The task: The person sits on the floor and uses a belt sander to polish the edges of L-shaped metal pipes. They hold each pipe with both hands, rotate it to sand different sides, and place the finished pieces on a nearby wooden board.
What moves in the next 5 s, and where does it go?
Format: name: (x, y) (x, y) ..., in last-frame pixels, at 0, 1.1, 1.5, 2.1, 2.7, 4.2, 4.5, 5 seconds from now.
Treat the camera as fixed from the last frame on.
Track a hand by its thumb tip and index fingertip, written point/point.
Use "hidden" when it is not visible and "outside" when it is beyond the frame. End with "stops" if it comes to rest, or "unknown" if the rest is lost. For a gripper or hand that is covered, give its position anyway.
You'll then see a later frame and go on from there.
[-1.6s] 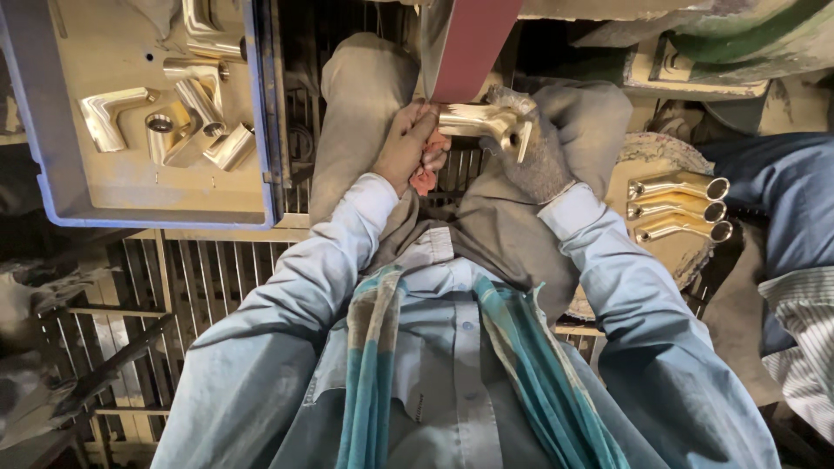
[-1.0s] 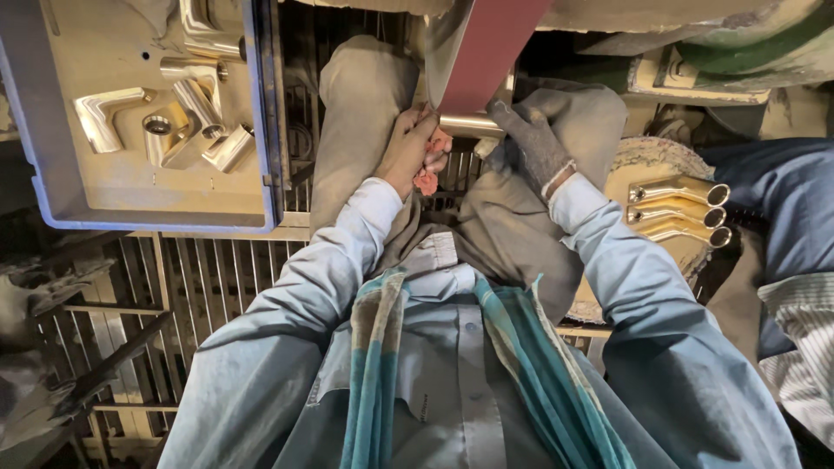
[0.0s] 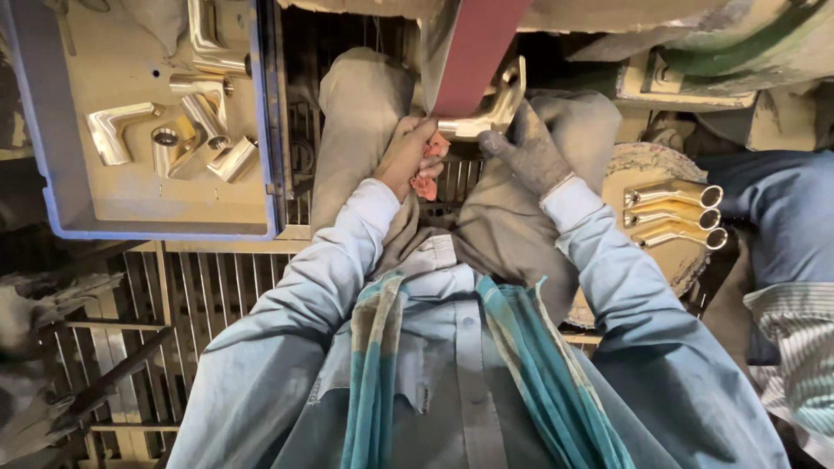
L-shaped brass pipe: (490, 117) (467, 132) (477, 140) (484, 128) (461, 132) (457, 137) (458, 141) (474, 131)
left hand: (436, 121)/(437, 136) (429, 124)/(435, 133) (427, 126)/(437, 138) (433, 121)/(438, 122) (426, 121)/(434, 126) (420, 125)/(426, 129) (418, 126)/(428, 139) (424, 127)/(430, 119)
right hand: (484, 138)/(491, 99) (486, 118)/(479, 134) (484, 111)/(474, 121) (485, 141)/(494, 110) (483, 115)/(482, 132) (483, 120)/(476, 146) (477, 117)/(467, 122) (477, 149)/(475, 124)

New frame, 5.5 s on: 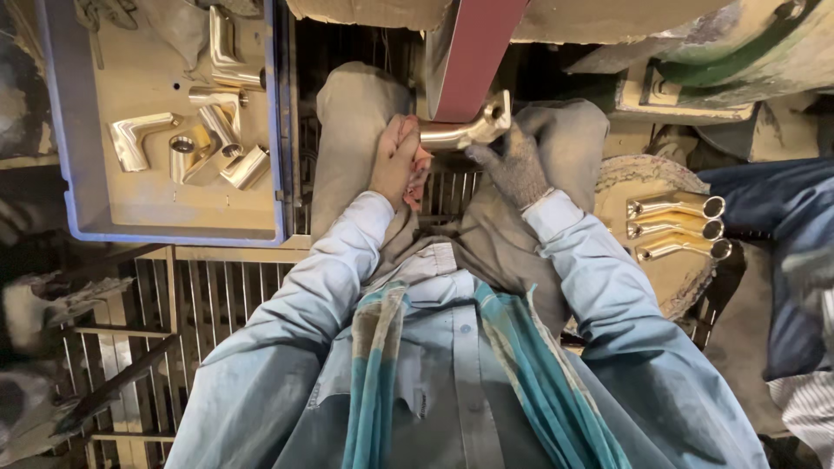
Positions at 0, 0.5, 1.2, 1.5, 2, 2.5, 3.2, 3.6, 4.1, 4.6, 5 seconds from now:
L-shaped brass pipe: (467, 132) (454, 136) (468, 134) (475, 140) (473, 131) (468, 133) (465, 138) (466, 147) (493, 201) (459, 193) (442, 134)
orange rag: (417, 176) (419, 176) (415, 177) (416, 169) (419, 178) (421, 178) (423, 179) (427, 177) (427, 175) (414, 186) (406, 128)
left hand: (420, 129)/(421, 132) (415, 124)/(424, 124) (419, 134)/(422, 140) (421, 131)/(429, 127) (422, 127)/(433, 124) (425, 128)/(429, 136) (425, 129)/(431, 138) (429, 129)/(438, 134) (408, 145)/(435, 137) (395, 146)/(426, 139) (395, 77)/(421, 78)
right hand: (469, 148)/(489, 120) (477, 125)/(475, 138) (480, 147)/(479, 135) (475, 155)/(485, 127) (478, 148)/(494, 123) (482, 137)/(479, 130) (494, 123)/(474, 129) (496, 143)/(482, 142) (504, 212)/(515, 179) (490, 202)/(503, 171) (481, 150)/(486, 135)

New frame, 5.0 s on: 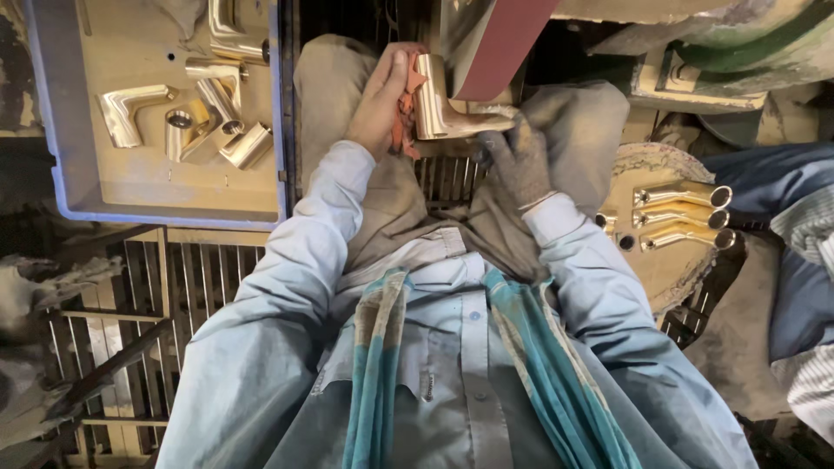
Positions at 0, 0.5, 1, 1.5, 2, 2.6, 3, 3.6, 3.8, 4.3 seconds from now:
orange rag: (409, 107) (404, 131) (401, 150) (408, 154) (408, 154) (403, 146) (405, 155) (411, 158) (404, 156) (401, 115)
left hand: (399, 53)/(426, 55) (402, 59)/(419, 63) (405, 70)/(419, 79) (410, 79)/(424, 90) (405, 78)/(414, 77) (404, 65)/(413, 64) (409, 74)/(426, 80) (411, 85)/(425, 89) (412, 90)/(422, 104) (398, 63)/(414, 75)
right hand: (485, 132)/(491, 117) (474, 125)/(475, 116) (474, 123)/(476, 130) (477, 120)/(471, 143) (476, 120)/(473, 138) (471, 127)/(478, 130) (474, 124)/(474, 141) (476, 118)/(473, 139) (478, 117)/(473, 142) (469, 132)/(471, 120)

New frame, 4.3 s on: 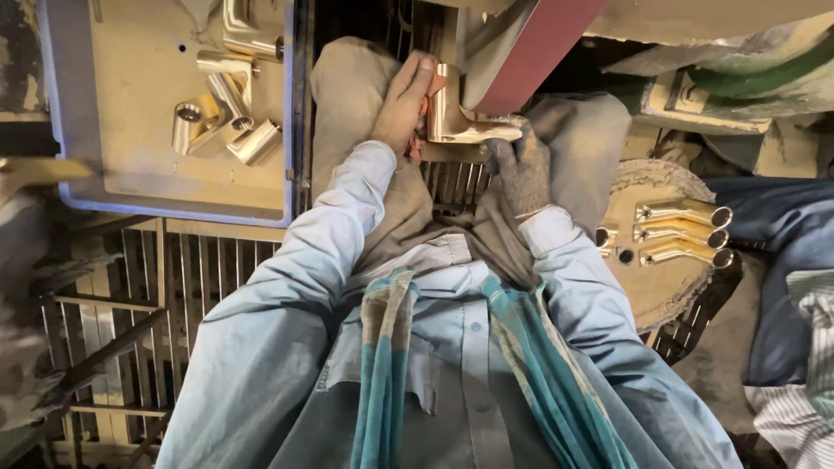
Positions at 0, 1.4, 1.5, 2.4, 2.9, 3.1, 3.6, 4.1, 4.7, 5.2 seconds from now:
L-shaped brass pipe: (455, 122) (463, 128) (466, 126) (456, 117) (456, 121) (459, 123) (463, 124) (490, 159) (527, 165) (521, 229)
orange rag: (425, 115) (425, 160) (428, 157) (421, 132) (418, 149) (421, 154) (428, 157) (441, 173) (463, 167) (462, 169)
left hand: (427, 62)/(441, 75) (438, 80)/(455, 88) (439, 80)/(455, 87) (433, 52)/(443, 67) (429, 63)/(443, 75) (429, 75)/(440, 82) (435, 78)/(446, 83) (436, 120)/(451, 122) (457, 153)/(463, 129) (464, 150)/(484, 155)
right hand: (493, 138)/(495, 126) (503, 125)/(498, 149) (507, 124)/(500, 146) (499, 127)/(497, 122) (497, 119)/(493, 135) (497, 119)/(495, 142) (503, 121)/(499, 143) (539, 154)/(535, 146) (587, 154)/(585, 118) (572, 181)/(542, 155)

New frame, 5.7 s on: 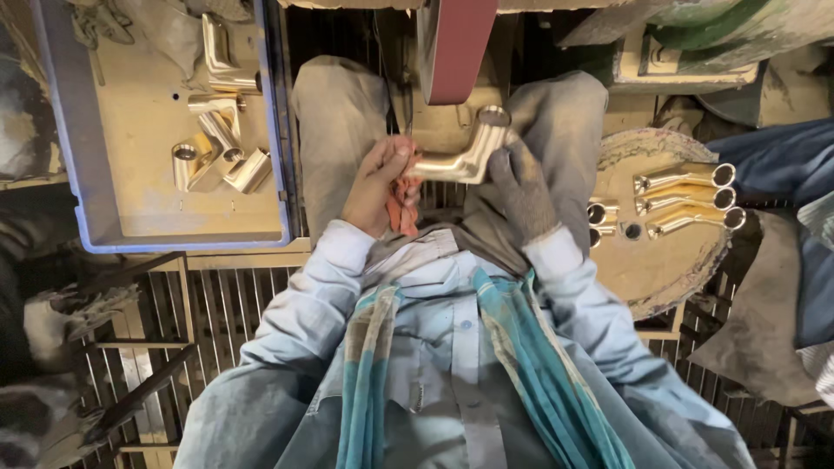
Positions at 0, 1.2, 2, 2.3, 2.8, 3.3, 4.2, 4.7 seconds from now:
L-shaped brass pipe: (467, 159) (453, 126) (436, 135) (439, 134) (446, 130) (440, 135) (449, 135) (466, 111)
orange rag: (404, 198) (407, 156) (396, 173) (400, 172) (409, 168) (406, 173) (403, 163) (416, 132)
left hand: (407, 151)/(415, 145) (397, 114)/(412, 114) (389, 116)/(403, 123) (393, 115)/(408, 123) (400, 115)/(413, 123) (397, 121)/(409, 131) (400, 118)/(413, 124) (411, 118)/(418, 111)
right hand: (491, 158)/(495, 133) (486, 78)/(474, 75) (467, 99)/(457, 107) (468, 102)/(463, 102) (483, 81)/(471, 80) (471, 94)/(465, 101) (479, 92)/(463, 102) (494, 72)/(480, 65)

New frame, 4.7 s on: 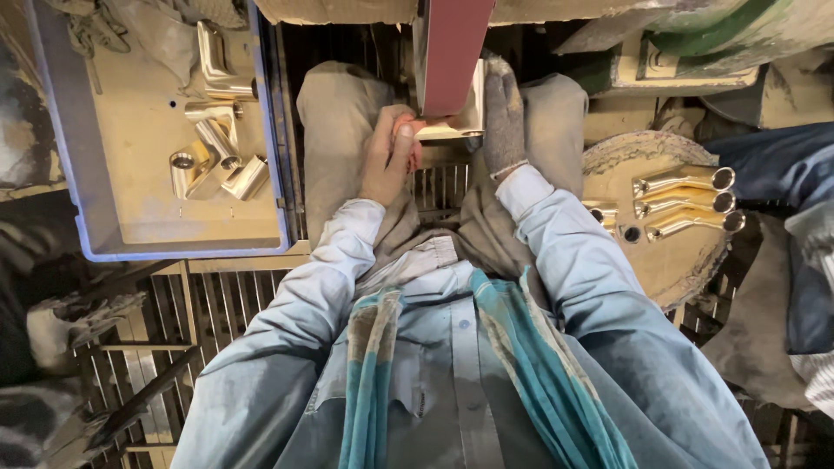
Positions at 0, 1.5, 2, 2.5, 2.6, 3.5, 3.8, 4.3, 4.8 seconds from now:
L-shaped brass pipe: (461, 117) (440, 162) (489, 171) (476, 140) (471, 133) (434, 138) (402, 177) (199, 166) (199, 145)
orange rag: (412, 138) (393, 199) (423, 191) (415, 159) (413, 155) (393, 176) (365, 225) (232, 212) (227, 196)
L-shaped brass pipe: (601, 211) (601, 211) (601, 211) (601, 211) (601, 211) (601, 211) (601, 211) (601, 211) (618, 230)
left hand: (407, 125)/(414, 117) (386, 153)/(401, 159) (425, 187)/(428, 169) (417, 151)/(423, 142) (414, 138)/(422, 133) (391, 125)/(404, 131) (347, 181)/(363, 178) (182, 188)/(188, 183) (179, 189)/(188, 182)
right hand: (488, 80)/(475, 73) (473, 128)/(455, 130) (525, 152)/(518, 130) (514, 123)/(510, 98) (506, 115)/(502, 90) (457, 106)/(445, 117) (439, 143)/(420, 152) (530, 188)/(515, 172) (618, 242)/(626, 227)

